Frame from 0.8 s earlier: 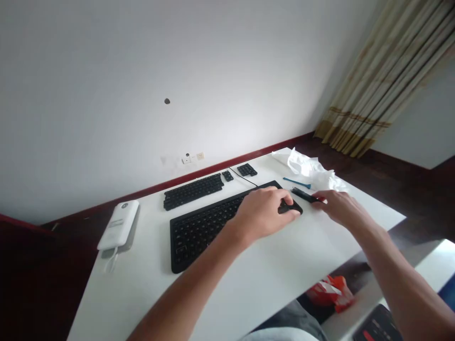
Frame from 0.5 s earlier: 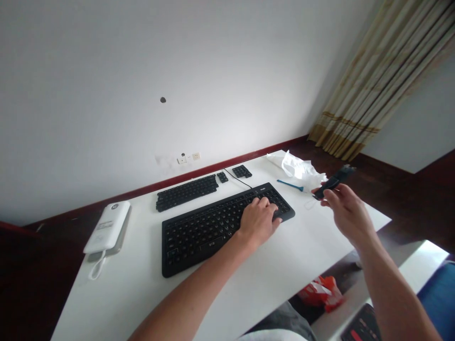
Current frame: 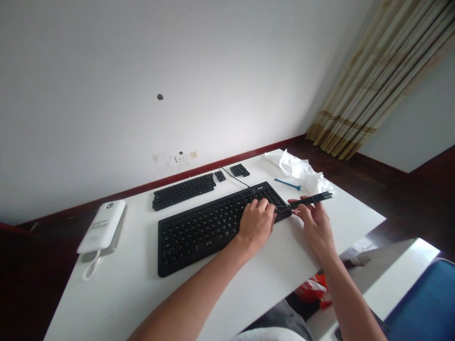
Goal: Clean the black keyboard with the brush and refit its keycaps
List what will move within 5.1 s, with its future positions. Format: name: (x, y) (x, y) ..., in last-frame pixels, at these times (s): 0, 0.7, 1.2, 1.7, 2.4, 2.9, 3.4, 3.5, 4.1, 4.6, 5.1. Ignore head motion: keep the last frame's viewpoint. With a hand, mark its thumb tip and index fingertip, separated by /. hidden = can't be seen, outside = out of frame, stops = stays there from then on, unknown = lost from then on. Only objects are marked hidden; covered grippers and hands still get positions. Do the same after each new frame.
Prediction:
black keycap puller tool: (311, 200) (302, 195) (285, 185) (302, 195) (293, 190) (301, 200) (305, 204) (305, 205) (298, 199) (290, 196) (285, 191)
right hand: (299, 201)/(300, 199) (289, 201)/(290, 198) (278, 201)/(277, 198) (286, 204)/(284, 200) (283, 203)/(280, 201) (285, 207)/(285, 207) (286, 210)/(286, 208) (287, 210)/(287, 208) (282, 208)/(279, 205) (280, 205)/(276, 204) (277, 202)/(274, 203)

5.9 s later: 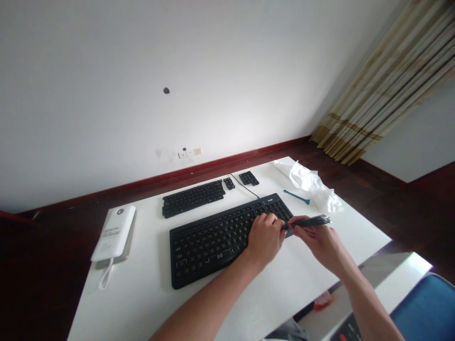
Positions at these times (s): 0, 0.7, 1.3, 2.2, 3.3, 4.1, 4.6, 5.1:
black keycap puller tool: (311, 222) (311, 222) (311, 223) (314, 227) (321, 233) (317, 233) (321, 231) (318, 220)

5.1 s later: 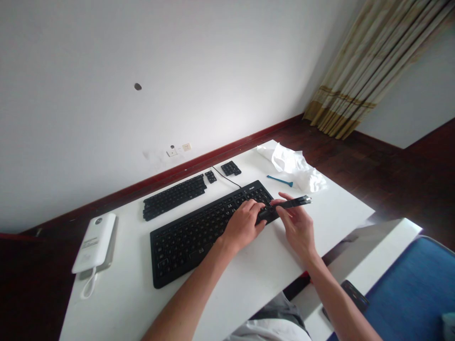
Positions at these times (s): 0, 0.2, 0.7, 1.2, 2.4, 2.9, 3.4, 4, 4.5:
black keycap puller tool: (291, 204) (295, 199) (297, 208) (308, 201) (275, 195) stops
right hand: (278, 206)/(278, 196) (282, 204)/(283, 193) (282, 208)/(285, 198) (294, 202)/(297, 191) (266, 207)/(265, 212) (268, 207)/(266, 215) (269, 209)/(268, 212) (268, 209)/(267, 212) (269, 212)/(268, 212)

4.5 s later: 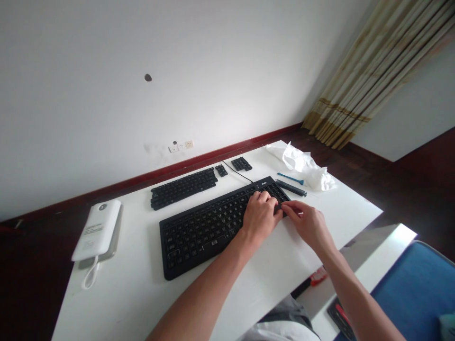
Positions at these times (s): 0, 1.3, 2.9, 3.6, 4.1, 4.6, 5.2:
black keycap: (279, 208) (266, 182) (236, 179) (238, 168) (240, 170) (243, 173) (242, 174)
left hand: (282, 209)/(278, 205) (268, 180)/(271, 183) (235, 167)/(233, 188) (235, 166)/(242, 174) (236, 167)/(243, 169) (275, 198)/(280, 201) (306, 235)/(301, 235)
right hand: (284, 206)/(282, 207) (268, 188)/(268, 187) (241, 181)/(235, 177) (242, 172)/(239, 169) (243, 171)/(239, 167) (247, 172)/(246, 174) (244, 175)/(244, 176)

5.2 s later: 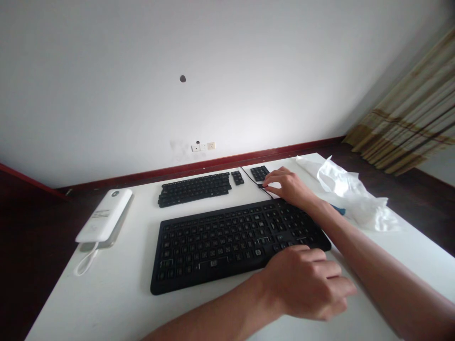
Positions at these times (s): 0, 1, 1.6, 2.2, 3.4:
black keycap puller tool: (336, 220) (336, 220) (336, 220) (336, 220) (360, 203)
left hand: (347, 294)/(337, 290) (349, 303)/(339, 295) (311, 252)/(302, 236) (307, 253)/(300, 243) (306, 251)/(302, 247)
right hand: (264, 187)/(263, 189) (262, 184)/(264, 184) (308, 199)/(305, 200) (320, 246)/(309, 238) (352, 212)/(357, 205)

